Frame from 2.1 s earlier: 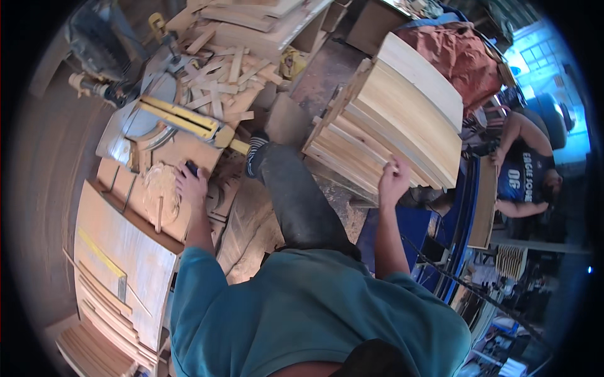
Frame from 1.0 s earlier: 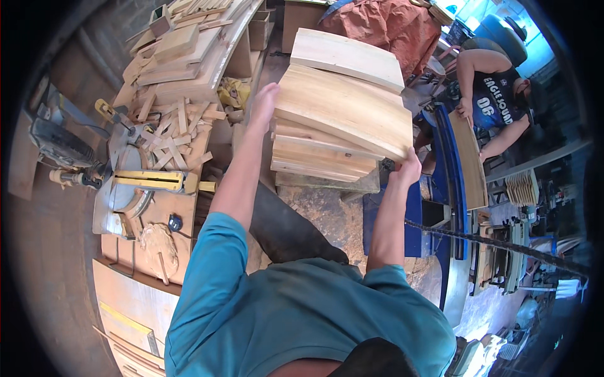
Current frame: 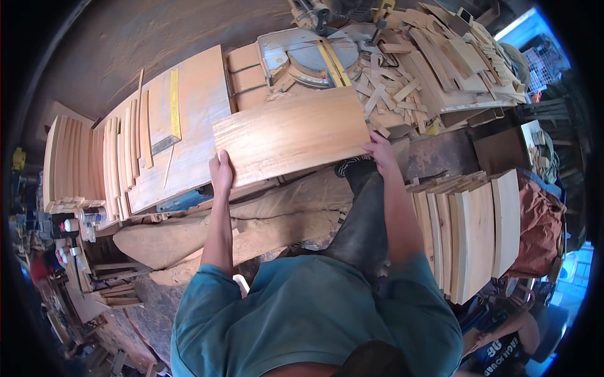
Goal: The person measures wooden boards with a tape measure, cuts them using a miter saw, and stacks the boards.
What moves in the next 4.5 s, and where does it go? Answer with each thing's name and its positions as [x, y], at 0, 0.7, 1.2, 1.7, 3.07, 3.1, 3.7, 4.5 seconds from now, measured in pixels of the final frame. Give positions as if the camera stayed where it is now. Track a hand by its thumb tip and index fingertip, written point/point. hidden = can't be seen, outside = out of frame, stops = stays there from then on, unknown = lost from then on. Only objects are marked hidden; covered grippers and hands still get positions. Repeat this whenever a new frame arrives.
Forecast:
light brown wooden board: [293, 136] [288, 112] stops
blue tape measure: hidden hidden [308, 142] [286, 169] [299, 115] [300, 115] [382, 108] [382, 109]
left hand: [224, 151]/[228, 151] [225, 150]/[218, 145] [283, 216]/[284, 212] [280, 170]/[279, 166] [276, 120]/[270, 118] [275, 119]/[269, 117] [210, 149]/[211, 151] [218, 148]/[218, 155]
right hand: [362, 145]/[361, 131] [321, 147]/[325, 137] [303, 152]/[304, 140] [293, 171]/[283, 162] [284, 124]/[277, 104] [283, 126]/[276, 104] [378, 113]/[367, 107] [379, 114]/[371, 110]

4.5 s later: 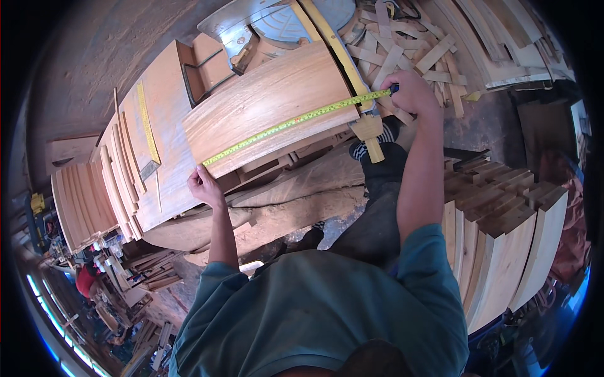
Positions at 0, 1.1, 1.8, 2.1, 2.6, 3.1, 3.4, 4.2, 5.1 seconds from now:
light brown wooden board: [268, 107] [262, 91] [241, 50] [259, 63] [266, 102] [256, 81] [252, 58] [249, 53] [256, 58]
blue tape measure: [397, 90] [400, 54] [396, 58] [361, 90] [331, 103] [306, 114] [294, 120] stops
left hand: [198, 166]/[202, 170] [226, 144]/[233, 103] [190, 74]/[192, 49] [206, 107]/[211, 81] [241, 148]/[242, 113] [236, 130]/[239, 95] [234, 100]/[239, 67] [243, 102]/[228, 66] [217, 115]/[188, 110]
right hand: [396, 95]/[383, 88] [390, 66]/[381, 45] [389, 69]/[378, 36] [364, 109]/[342, 83] [295, 137]/[294, 124] [273, 103]/[271, 103] [270, 71]/[267, 73] [268, 61]/[266, 67] unknown

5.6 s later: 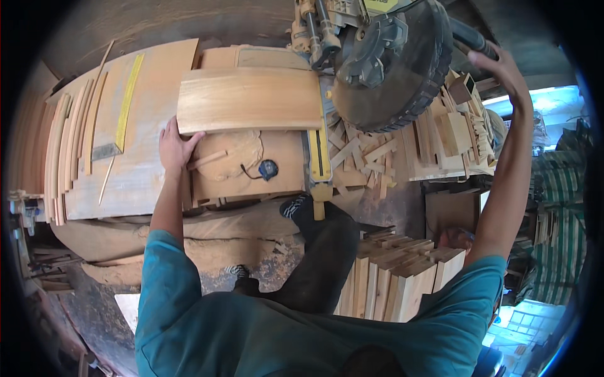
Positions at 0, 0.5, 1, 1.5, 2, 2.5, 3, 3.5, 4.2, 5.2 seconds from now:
yellow and grey miter saw: [387, 61] [381, 114] [372, 120] [370, 119] [368, 117] [371, 118] [372, 117] [374, 120] [385, 151] [371, 155]
left hand: [202, 133]/[179, 116] [204, 132]/[178, 116] [204, 132]/[179, 116] [204, 132]/[179, 116] [245, 136]/[237, 98] [257, 132]/[263, 91] stops
right hand: [472, 55]/[472, 44] [445, 153]/[450, 132] [426, 163]/[433, 141] unknown

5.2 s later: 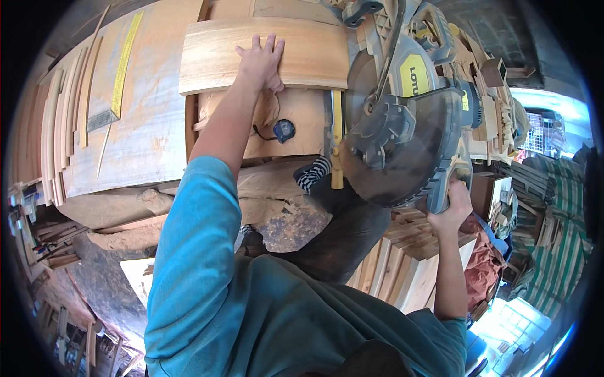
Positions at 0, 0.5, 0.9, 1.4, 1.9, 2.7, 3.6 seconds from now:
yellow and grey miter saw: [401, 127] [398, 124] [397, 119] [396, 108] [396, 88] [393, 60] [393, 44]
right hand: [433, 194]/[445, 183] [427, 194]/[437, 183] [423, 187]/[435, 178] [425, 177]/[436, 166] [427, 154]/[438, 145] [429, 119]/[438, 109] [427, 95]/[438, 82]

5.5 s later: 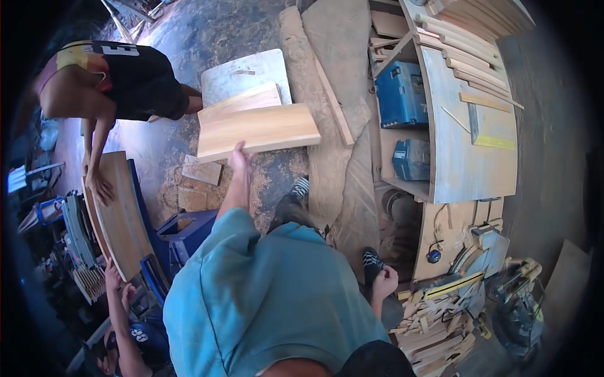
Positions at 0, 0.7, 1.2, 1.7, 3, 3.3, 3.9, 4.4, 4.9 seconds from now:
light brown wooden board: [258, 131] [241, 115] [243, 115] [241, 114] hidden hidden hidden hidden hidden
left hand: [244, 140]/[245, 141] [273, 165]/[275, 171] [258, 122]/[272, 126] [290, 167]/[288, 167] [355, 187]/[355, 187] [362, 164]/[360, 165] [352, 182]/[351, 182] [363, 209]/[363, 207] [367, 204]/[366, 203]
right hand: [387, 271]/[388, 266] [368, 270]/[370, 265] [360, 311]/[369, 307] [359, 307]/[371, 306] outside outside/[256, 376] outside/[264, 371] [291, 366]/[286, 362] outside

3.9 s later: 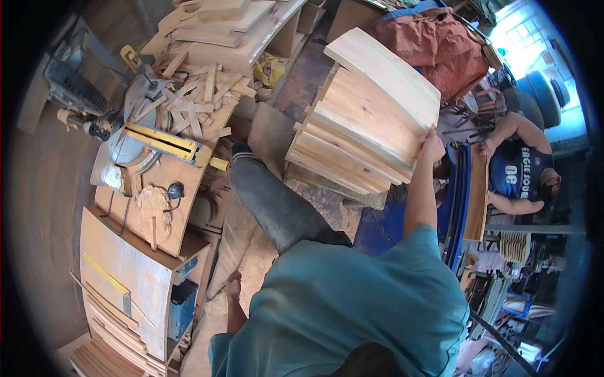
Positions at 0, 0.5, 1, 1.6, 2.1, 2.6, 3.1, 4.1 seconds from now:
blue tape measure: [176, 191] [176, 191] [176, 191] [176, 191] [176, 191] hidden hidden [220, 226]
pale wooden board: [389, 75] [382, 78] [380, 78] [375, 110] [335, 106] [174, 198] [150, 202] [148, 203]
left hand: [238, 275]/[239, 271] [236, 247]/[235, 244] [231, 252]/[232, 249] [257, 218]/[257, 215] [322, 154]/[320, 146] [169, 256]/[163, 249] [142, 253]/[136, 251] [222, 242]/[220, 242]
right hand: [431, 126]/[426, 132] [393, 141]/[395, 143] [412, 109]/[429, 108] [402, 158]/[411, 166] [376, 164]/[366, 160] [211, 182]/[208, 176] [173, 202]/[176, 198] [217, 238]/[215, 223]

